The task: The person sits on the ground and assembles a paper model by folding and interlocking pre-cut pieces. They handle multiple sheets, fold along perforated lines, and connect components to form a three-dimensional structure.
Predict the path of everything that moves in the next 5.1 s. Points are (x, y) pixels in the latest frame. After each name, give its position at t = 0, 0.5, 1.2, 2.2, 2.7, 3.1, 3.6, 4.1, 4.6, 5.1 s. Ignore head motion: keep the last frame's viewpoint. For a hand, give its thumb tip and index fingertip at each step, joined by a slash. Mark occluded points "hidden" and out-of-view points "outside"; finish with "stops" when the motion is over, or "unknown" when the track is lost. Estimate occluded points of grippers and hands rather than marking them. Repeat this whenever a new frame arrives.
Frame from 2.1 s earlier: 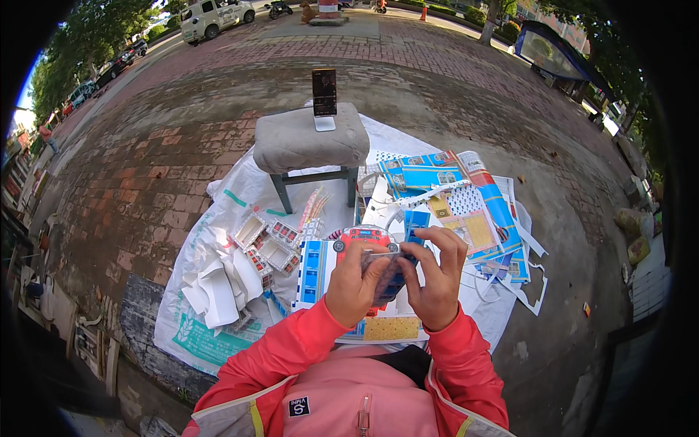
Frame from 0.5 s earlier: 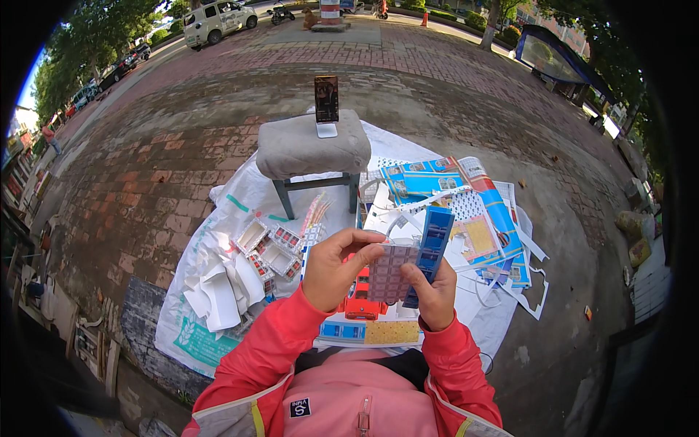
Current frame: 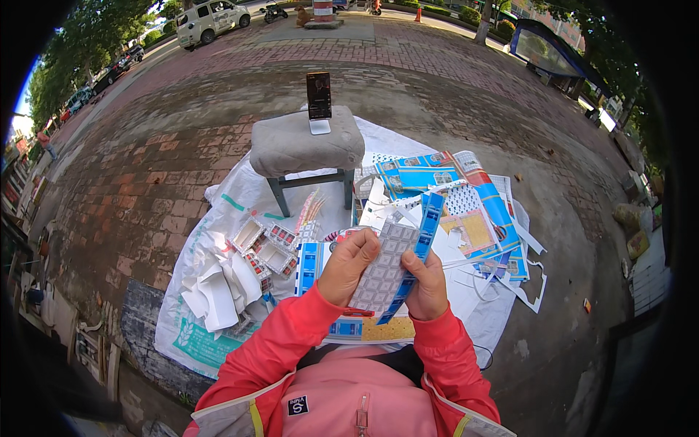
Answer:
folded paper piece with grey tiles and blue strip: (398, 262) (415, 247) (422, 241) (432, 242) (401, 266) (384, 299) (389, 290) (384, 263) (379, 279) (387, 275)
left hand: (370, 239)/(380, 248) (377, 242)/(378, 240) (398, 241)/(394, 224) (399, 258)/(390, 246) (377, 271)/(362, 268) (368, 299)/(354, 293) (379, 296)/(366, 282) (373, 243)/(368, 232) (373, 257)/(374, 250) (388, 255)/(392, 239)
right hand: (406, 255)/(398, 238) (420, 242)/(417, 229) (416, 251)/(418, 235) (441, 236)/(438, 219) (435, 253)/(440, 225) (408, 296)/(406, 281) (402, 289)/(400, 269) (402, 261)/(404, 256) (395, 275)/(398, 268) (399, 269)/(403, 262)

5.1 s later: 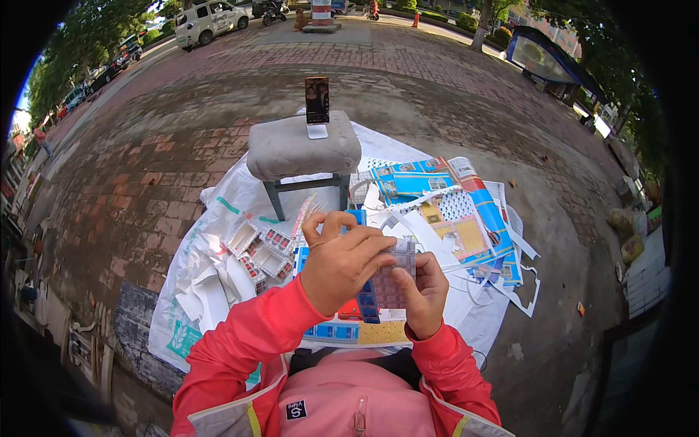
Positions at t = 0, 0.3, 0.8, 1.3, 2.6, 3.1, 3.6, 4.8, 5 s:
folded paper piece with grey tiles and blue strip: (384, 279) (387, 287) (380, 288) (382, 256) (381, 263) (370, 265) (373, 276) (253, 260) (245, 287)
left hand: (386, 259)/(390, 243) (386, 266)/(387, 257) (386, 270)/(384, 262) (358, 233)/(365, 236) (367, 246)/(369, 214) (364, 262)/(365, 244) (377, 275)/(373, 256) (254, 269)/(246, 265) (249, 300)/(240, 297)
right hand: (396, 273)/(400, 267) (396, 275)/(398, 266) (403, 270)/(405, 252) (409, 255)/(405, 239) (404, 255)/(400, 245) (389, 255)/(396, 243) (387, 254)/(390, 242) (398, 258)/(402, 230) (411, 273)/(412, 255)

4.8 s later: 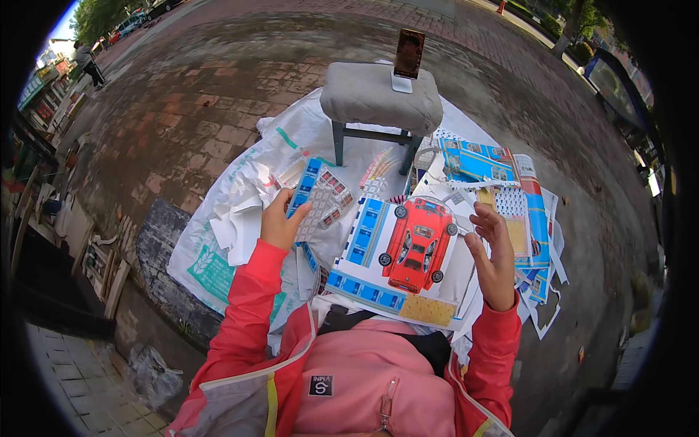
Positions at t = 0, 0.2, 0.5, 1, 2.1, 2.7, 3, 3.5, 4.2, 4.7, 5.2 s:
folded paper piece with grey tiles and blue strip: (309, 199) (288, 225) (298, 246) (289, 236) (339, 262) (315, 205) (323, 205) (339, 215) (330, 260) (294, 254) hidden
blue paper wall panel with windows: (309, 257) (309, 257) (309, 257) (309, 257) (345, 179) (386, 206) (390, 209) (394, 232) (325, 207) (283, 247) hidden
paper sheet printed with red car: (402, 255) (402, 255) (402, 255) (402, 255) (402, 255) (402, 255) (402, 255) (402, 255) (402, 255) (402, 255) (427, 253)
left hand: (308, 209)/(300, 203) (288, 239)/(280, 234) (296, 261)/(289, 254) (289, 237)/(297, 243) (315, 242)/(328, 233) (290, 201)/(297, 188) (301, 200)/(308, 188) (318, 205)/(325, 193) (316, 213)/(324, 199) (281, 240)/(271, 234) (361, 193)/(368, 193)
right hand: (467, 238)/(478, 210) (471, 257)/(476, 238) (463, 270)/(467, 257) (464, 276)/(462, 269) (377, 213)/(369, 208) (404, 218)/(396, 206) (406, 225)/(401, 217) (413, 226)/(415, 224) (344, 238)/(332, 222) (476, 252)/(478, 236) (475, 261)/(488, 251)

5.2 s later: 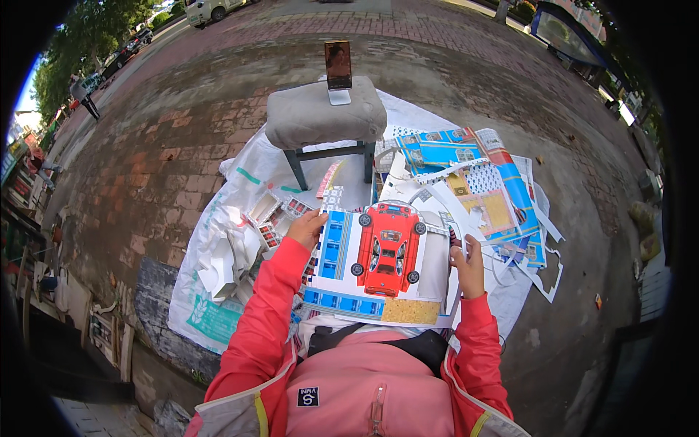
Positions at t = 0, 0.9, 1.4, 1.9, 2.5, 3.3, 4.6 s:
paper sheet printed with red car: (375, 262) (352, 269) (358, 271) (366, 272) (360, 276) (357, 276) (368, 277)
left hand: (323, 213)/(331, 211) (312, 207)/(327, 199) (348, 230)/(350, 226) (340, 220)/(354, 231) (338, 219)/(355, 230) (334, 222)/(348, 233) (363, 255)/(367, 248)
right hand: (454, 250)/(466, 236) (347, 228)/(339, 212) (358, 212)/(358, 211) (346, 211)/(345, 216) (343, 198)/(344, 208) (370, 245)/(379, 213) (373, 270)/(376, 254)

